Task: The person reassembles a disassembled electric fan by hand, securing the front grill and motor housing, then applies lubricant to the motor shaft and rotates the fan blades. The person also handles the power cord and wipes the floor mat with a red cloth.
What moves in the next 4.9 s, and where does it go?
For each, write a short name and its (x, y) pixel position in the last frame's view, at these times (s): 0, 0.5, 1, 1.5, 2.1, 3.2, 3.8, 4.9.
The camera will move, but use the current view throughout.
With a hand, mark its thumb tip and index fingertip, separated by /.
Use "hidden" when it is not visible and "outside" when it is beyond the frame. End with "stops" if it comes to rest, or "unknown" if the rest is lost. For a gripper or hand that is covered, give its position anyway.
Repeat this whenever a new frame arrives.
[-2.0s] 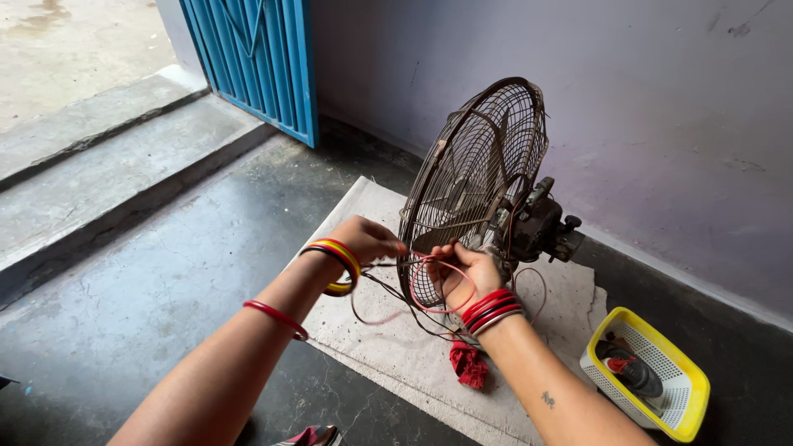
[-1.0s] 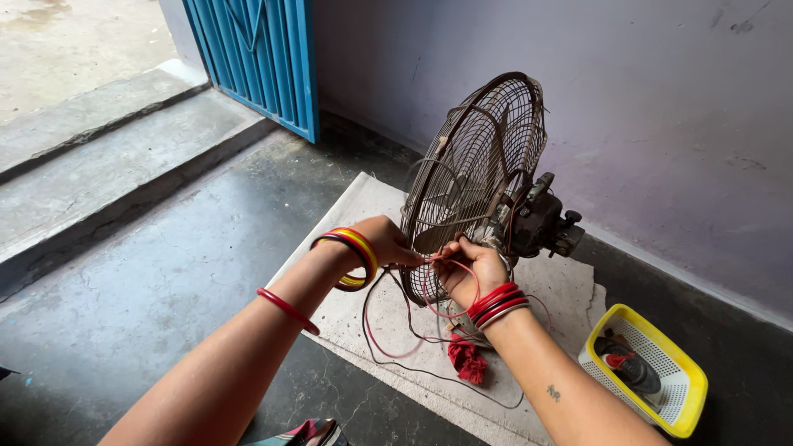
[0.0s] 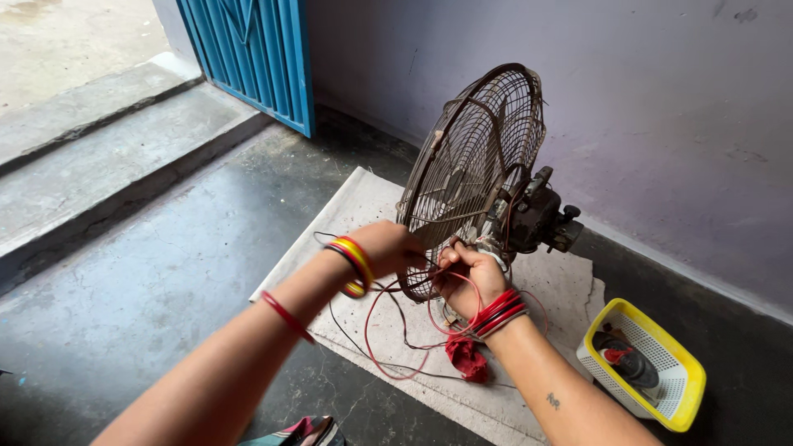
red and black power cord: (421, 291) (431, 293) (423, 301) (404, 306) (442, 342) (363, 323) (508, 383) (360, 342)
left hand: (416, 262)/(420, 256) (439, 264)/(414, 269) (349, 261)/(335, 277) (304, 212)/(297, 224) (520, 236)/(514, 210) (503, 205)/(508, 197) (491, 291)/(487, 279) (494, 233)/(489, 232)
right hand: (458, 240)/(456, 243) (459, 245)/(456, 248) (474, 246)/(469, 246) (469, 240)/(462, 246) (514, 231)/(526, 245) (493, 291)/(494, 296) (496, 291)/(499, 293) (526, 280)/(524, 288)

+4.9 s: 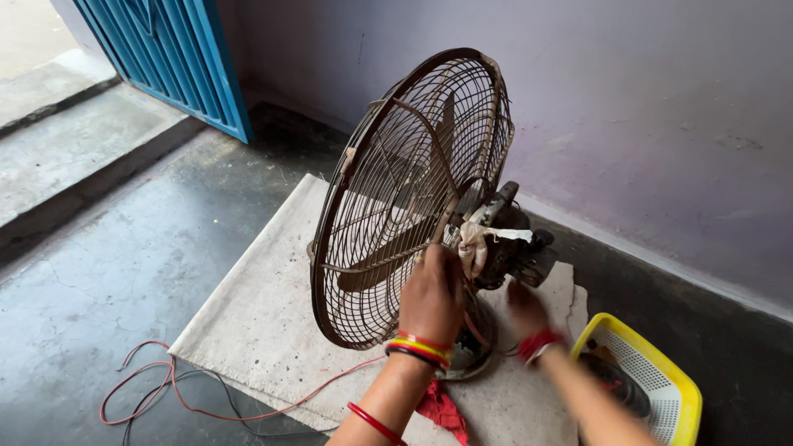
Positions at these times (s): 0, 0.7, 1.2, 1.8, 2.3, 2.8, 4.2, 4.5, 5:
red and black power cord: (310, 394) (425, 363) (453, 218) (531, 214) (516, 318) (442, 277) (483, 193) (551, 203) (566, 241)
left hand: (457, 262)/(450, 261) (465, 286)/(464, 290) (432, 226)/(464, 221) (534, 304)/(528, 231) (491, 346)/(498, 327) (422, 290)/(419, 297) (472, 256)/(459, 188) (524, 281)/(545, 225) (547, 290)/(560, 249)
right hand: (503, 293)/(501, 301) (446, 354)/(450, 340) (476, 195)/(461, 201) (519, 136)/(508, 142) (523, 252)/(519, 256) (462, 280)/(456, 293) (503, 185)/(470, 180) (517, 189)/(482, 159) (519, 237)/(515, 188)

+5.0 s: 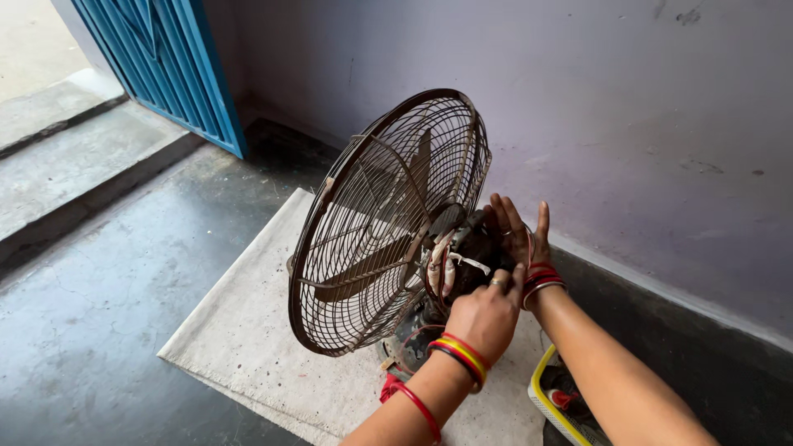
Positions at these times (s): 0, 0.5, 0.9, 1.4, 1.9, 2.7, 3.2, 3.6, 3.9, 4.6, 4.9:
red and black power cord: (527, 254) (515, 239) (448, 302) (420, 281) (423, 277) (428, 233) (425, 202) (424, 215) (453, 200) (448, 285) (449, 282)
left hand: (505, 298)/(518, 261) (494, 307)/(512, 275) (492, 326)/(496, 316) (400, 301)/(412, 302) (410, 231)/(403, 222) (423, 242)/(415, 235) (432, 235)/(443, 217) (438, 238)/(441, 235) (437, 235)/(437, 232) (430, 248)/(436, 220) (433, 265)/(422, 242)
right hand: (489, 249)/(485, 205) (516, 277)/(507, 247) (503, 268)/(495, 260) (497, 265)/(495, 255) (425, 240)/(423, 225) (440, 193)/(442, 202) (439, 195)/(443, 195) (432, 204)/(423, 199) (452, 146)/(452, 159) (477, 267)/(477, 263) (457, 294)/(458, 287)

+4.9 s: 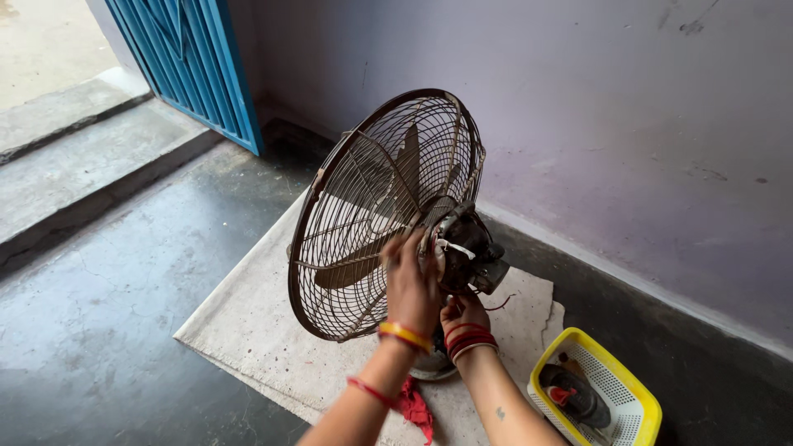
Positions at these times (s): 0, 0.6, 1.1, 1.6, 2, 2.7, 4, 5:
red and black power cord: (452, 279) (431, 263) (432, 264) (433, 263) (427, 264) (431, 249) (463, 236) (449, 220)
left hand: (431, 257)/(421, 234) (450, 313)/(459, 297) (449, 319)/(456, 312) (445, 315)/(452, 306) (450, 323)/(455, 310) (421, 264)/(411, 260) (448, 235)/(441, 234) (447, 216)/(445, 217)
right hand: (460, 290)/(461, 283) (471, 297)/(470, 294) (477, 293)/(476, 291) (470, 307)/(470, 304) (470, 290)/(467, 283) (498, 204)/(501, 177) (480, 225)/(482, 223) (461, 218)/(460, 214)

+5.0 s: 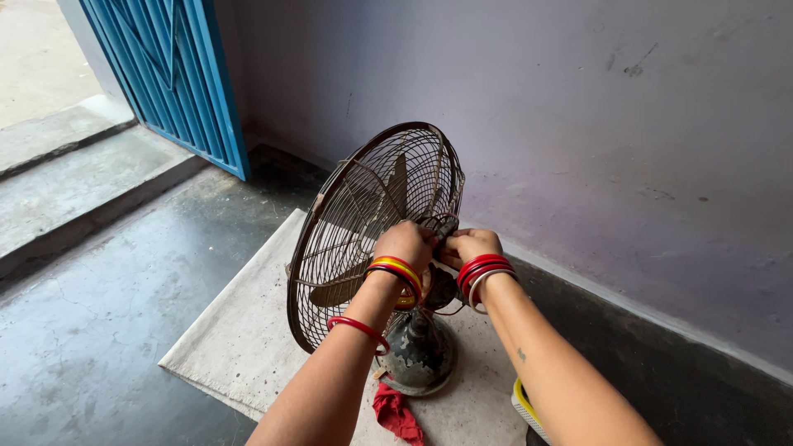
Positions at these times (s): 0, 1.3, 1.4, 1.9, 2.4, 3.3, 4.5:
old metal table fan: (390, 245) (388, 250) (389, 249) (388, 248) (385, 245) (449, 235) (459, 227)
red and black power cord: (436, 242) (433, 270) (431, 273) (430, 260) (466, 157) stops
left hand: (435, 238)/(433, 239) (436, 239)/(428, 234) (426, 236)/(424, 234) (420, 239)/(431, 225) (299, 205)/(315, 214) (484, 273)/(456, 276) (480, 245)/(452, 253)
right hand: (448, 240)/(447, 236) (471, 203)/(443, 226) (468, 207)/(457, 222) (450, 218)/(438, 225) (429, 227)/(464, 202) (472, 185)/(470, 171) (475, 204)/(492, 145)

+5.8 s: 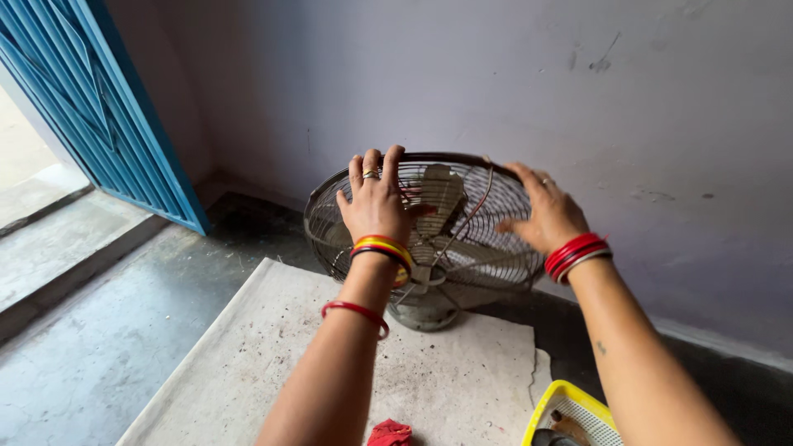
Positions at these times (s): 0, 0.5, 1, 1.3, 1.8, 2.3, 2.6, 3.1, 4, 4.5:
old metal table fan: (428, 238) (455, 225) (443, 218) stops
red cloth: (390, 434) (390, 434) (390, 434) (390, 434) (390, 434) outside (393, 409) (311, 395) stops
left hand: (433, 210)/(397, 149) (471, 210)/(481, 131) (436, 203)/(432, 128) (441, 212)/(434, 139) (446, 328)/(440, 273) (394, 407)/(396, 395) (390, 380)/(387, 377) (367, 373)/(367, 354) (443, 371)/(444, 354) (492, 402)/(501, 385)
right hand: (494, 228)/(513, 162) (511, 233)/(573, 176) (502, 224)/(537, 163) (504, 231)/(543, 176) (455, 342)/(455, 288) (418, 412)/(422, 381) (400, 387)/(394, 390) (400, 369)/(391, 348) (454, 366)/(455, 359) (532, 399)/(534, 396)

